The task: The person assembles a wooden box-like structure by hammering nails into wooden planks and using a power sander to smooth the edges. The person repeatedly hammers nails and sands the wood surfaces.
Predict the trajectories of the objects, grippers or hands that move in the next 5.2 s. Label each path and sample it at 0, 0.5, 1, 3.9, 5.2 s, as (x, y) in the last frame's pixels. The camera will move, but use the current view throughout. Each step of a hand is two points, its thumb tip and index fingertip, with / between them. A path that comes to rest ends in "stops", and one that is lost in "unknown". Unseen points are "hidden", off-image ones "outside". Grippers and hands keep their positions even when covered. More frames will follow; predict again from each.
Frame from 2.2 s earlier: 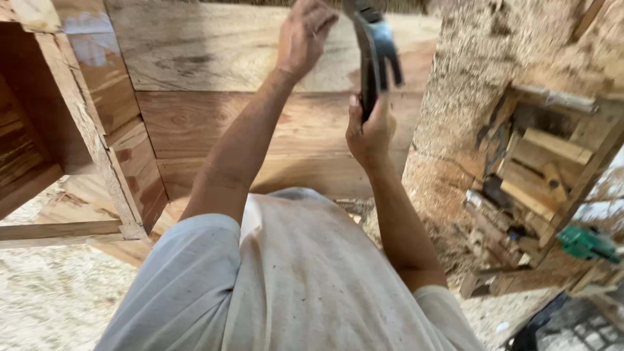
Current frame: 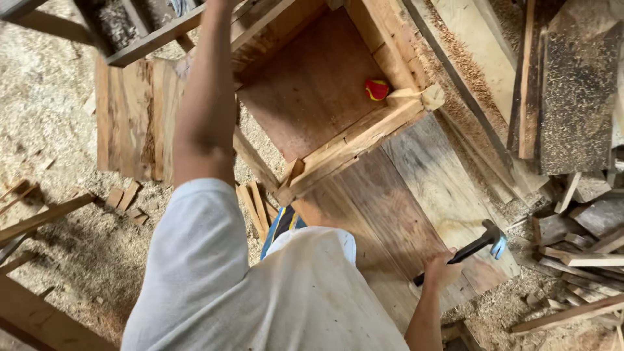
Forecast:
claw hammer with black handle: (470, 250) (473, 251) (469, 251) (469, 175) (436, 176)
right hand: (454, 247)/(447, 257) (456, 247)/(457, 254) (452, 249)/(452, 257) (448, 196)/(446, 199) (422, 196)/(424, 201)

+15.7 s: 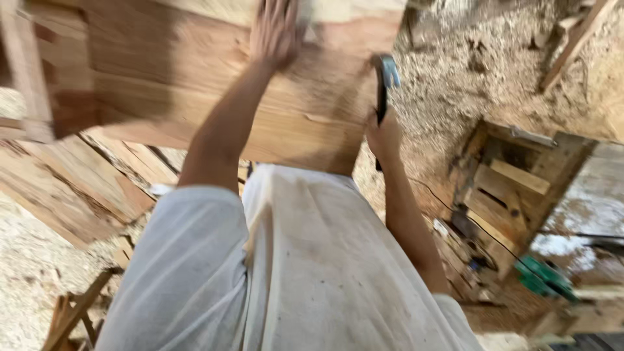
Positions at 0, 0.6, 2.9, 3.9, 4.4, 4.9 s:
claw hammer with black handle: (382, 93) (273, 109) (251, 130) stops
wooden box-like structure: (88, 73) (88, 73) outside (27, 51) (79, 73) (339, 110)
right hand: (371, 107)/(378, 110) (283, 136)/(295, 124) (109, 76)/(134, 75) (91, 86)/(123, 84) (217, 200)/(218, 202) (178, 263)/(180, 266)

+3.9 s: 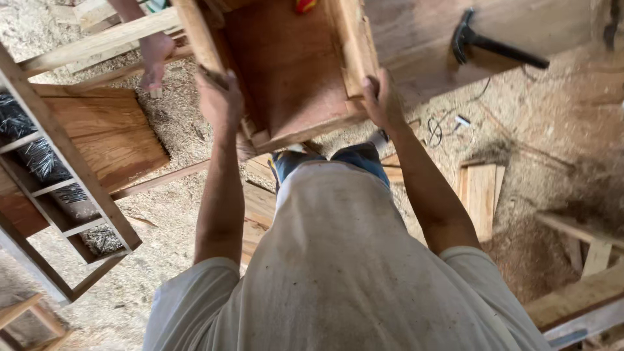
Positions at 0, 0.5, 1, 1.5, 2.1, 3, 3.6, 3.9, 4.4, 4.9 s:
wooden box-like structure: (351, 59) (321, 100) (534, 5) stops
left hand: (226, 69)/(206, 68) (206, 80)/(177, 80) (185, 79)/(163, 76) (428, 116)/(413, 118) (469, 159)/(458, 157) (596, 66)/(584, 71) outside outside outside (529, 197)/(527, 201)
right hand: (366, 80)/(375, 74) (450, 154)/(444, 160) (427, 240)/(426, 245) (429, 243)/(426, 246) (535, 217)/(532, 216) outside outside outside outside outside

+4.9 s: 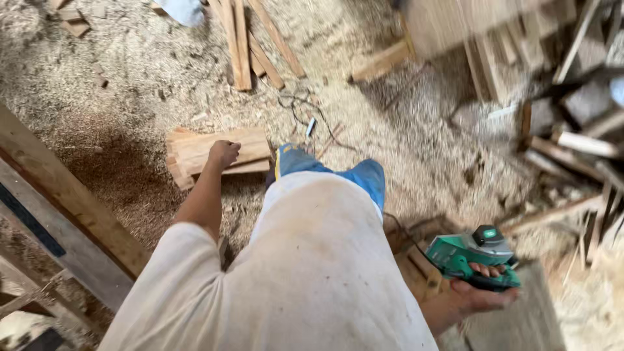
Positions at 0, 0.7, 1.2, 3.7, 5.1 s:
green electric planer: (473, 258) outside outside outside outside
left hand: (244, 140)/(239, 148) (211, 27)/(212, 40) outside outside outside
right hand: (526, 286)/(502, 269) outside outside outside outside

